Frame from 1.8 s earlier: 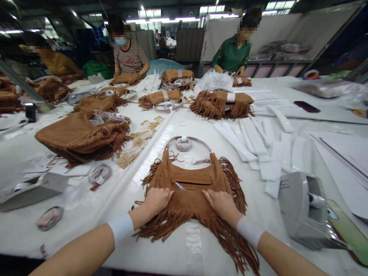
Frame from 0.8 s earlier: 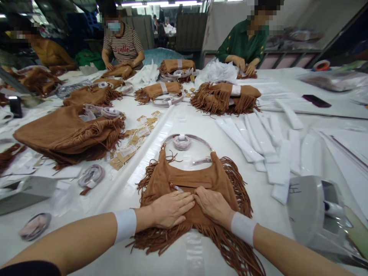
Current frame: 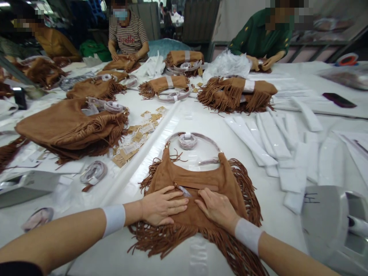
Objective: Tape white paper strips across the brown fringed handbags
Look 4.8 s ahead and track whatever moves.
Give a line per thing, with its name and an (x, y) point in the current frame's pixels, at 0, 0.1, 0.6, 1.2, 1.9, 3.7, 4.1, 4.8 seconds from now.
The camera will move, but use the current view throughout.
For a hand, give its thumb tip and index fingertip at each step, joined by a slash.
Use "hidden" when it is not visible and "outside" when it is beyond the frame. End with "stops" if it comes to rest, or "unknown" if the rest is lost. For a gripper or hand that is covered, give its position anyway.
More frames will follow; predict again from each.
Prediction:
brown fringed handbag: (193, 199) (194, 200) (195, 198) (193, 196) (191, 196) hidden (194, 184) (194, 194)
white foam strip: hidden hidden hidden hidden hidden (260, 133) (218, 169) (202, 197)
left hand: (173, 222)/(186, 209) (174, 222)/(187, 210) (175, 222)/(186, 211) (181, 192)/(181, 193) (204, 220)/(210, 213) unknown
right hand: (198, 200)/(201, 197) (197, 200)/(201, 197) (193, 202)/(198, 197) (194, 204)/(200, 199) (201, 204)/(201, 201) (277, 149)/(272, 143) (238, 183)/(231, 170) (233, 210)/(224, 200)

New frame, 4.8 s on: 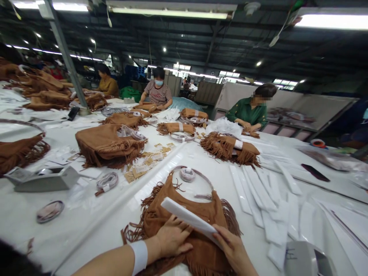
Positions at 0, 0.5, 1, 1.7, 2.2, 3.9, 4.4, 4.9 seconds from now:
brown fringed handbag: (184, 224) (184, 225) (183, 228) (184, 230) (183, 227) (231, 223) (231, 223) (187, 221)
white foam strip: (193, 219) (184, 224) (185, 230) (186, 231) (185, 229) hidden hidden (227, 258)
left hand: (192, 249)/(194, 226) (189, 247)/(188, 247) (189, 248)/(184, 231) (187, 239)/(182, 232) (189, 239)/(185, 230) unknown
right hand: (215, 232)/(210, 227) (206, 231)/(201, 228) (204, 238)/(203, 244) (221, 238)/(215, 237) (216, 237)/(212, 241) unknown

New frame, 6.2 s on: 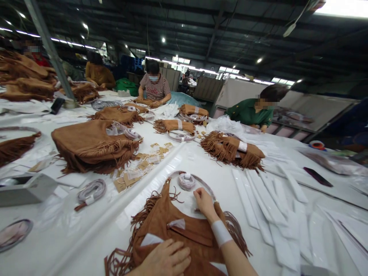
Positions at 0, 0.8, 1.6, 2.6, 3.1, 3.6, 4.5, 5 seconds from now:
brown fringed handbag: (178, 242) (180, 241) (181, 242) (182, 247) (184, 246) (184, 247) (180, 245) (182, 252)
white foam strip: (183, 255) (184, 254) (187, 256) (189, 260) stops
translucent white paper strip: (197, 201) (192, 201) (196, 194) (189, 251) (189, 247) (190, 245) (188, 248) (186, 265)
left hand: (184, 273)/(190, 259) (184, 275)/(191, 259) (184, 275)/(191, 260) (176, 275)/(186, 262) outside outside/(193, 273) outside outside
right hand: (195, 192)/(195, 193) (192, 201)/(192, 197) (198, 176)/(196, 178) outside outside outside (186, 248)/(182, 232) outside

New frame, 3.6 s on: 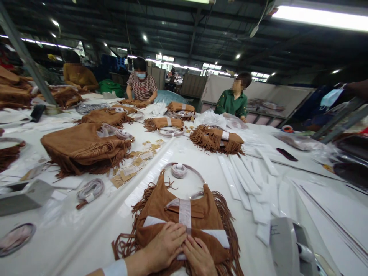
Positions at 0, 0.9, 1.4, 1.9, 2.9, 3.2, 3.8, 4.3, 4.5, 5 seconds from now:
brown fringed handbag: (181, 224) (180, 223) (181, 232) (181, 230) (181, 227) (183, 227) (182, 224) stops
translucent white paper strip: (185, 218) (184, 220) (183, 233) (183, 232) (183, 230) (184, 229) (184, 226) (184, 226) (184, 223) (185, 222)
left hand: (182, 248)/(189, 236) (180, 250)/(190, 242) (176, 261)/(187, 243) (176, 261)/(187, 251) (178, 263)/(181, 261) (179, 259)/(183, 240) (177, 242)/(180, 223) (177, 231)/(179, 225) (179, 240)/(182, 236) outside/(189, 246)
right hand: (192, 257)/(181, 248) (182, 220)/(178, 210) outside outside (190, 256)/(180, 255) (190, 244)/(184, 248) (187, 232)/(187, 239) (186, 230)/(188, 237) stops

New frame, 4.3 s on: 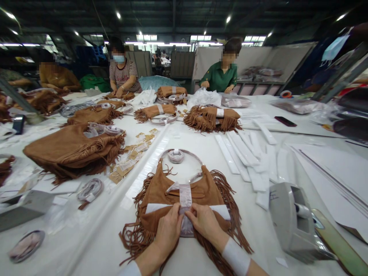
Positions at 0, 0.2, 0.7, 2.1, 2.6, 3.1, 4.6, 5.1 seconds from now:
piece of clear tape: hidden hidden hidden hidden (330, 245) hidden (182, 210) (183, 209)
left hand: (179, 213)/(181, 207) (182, 221)/(185, 216) (197, 258)/(192, 224) (193, 253)/(192, 229) (192, 251)/(194, 231) (191, 251)/(194, 231) (196, 257)/(191, 223) (197, 257)/(191, 223)
right hand: (188, 210)/(191, 216) (189, 209)/(191, 215) (190, 209)/(192, 216) (350, 247)/(336, 251) (341, 253)/(336, 257) unknown

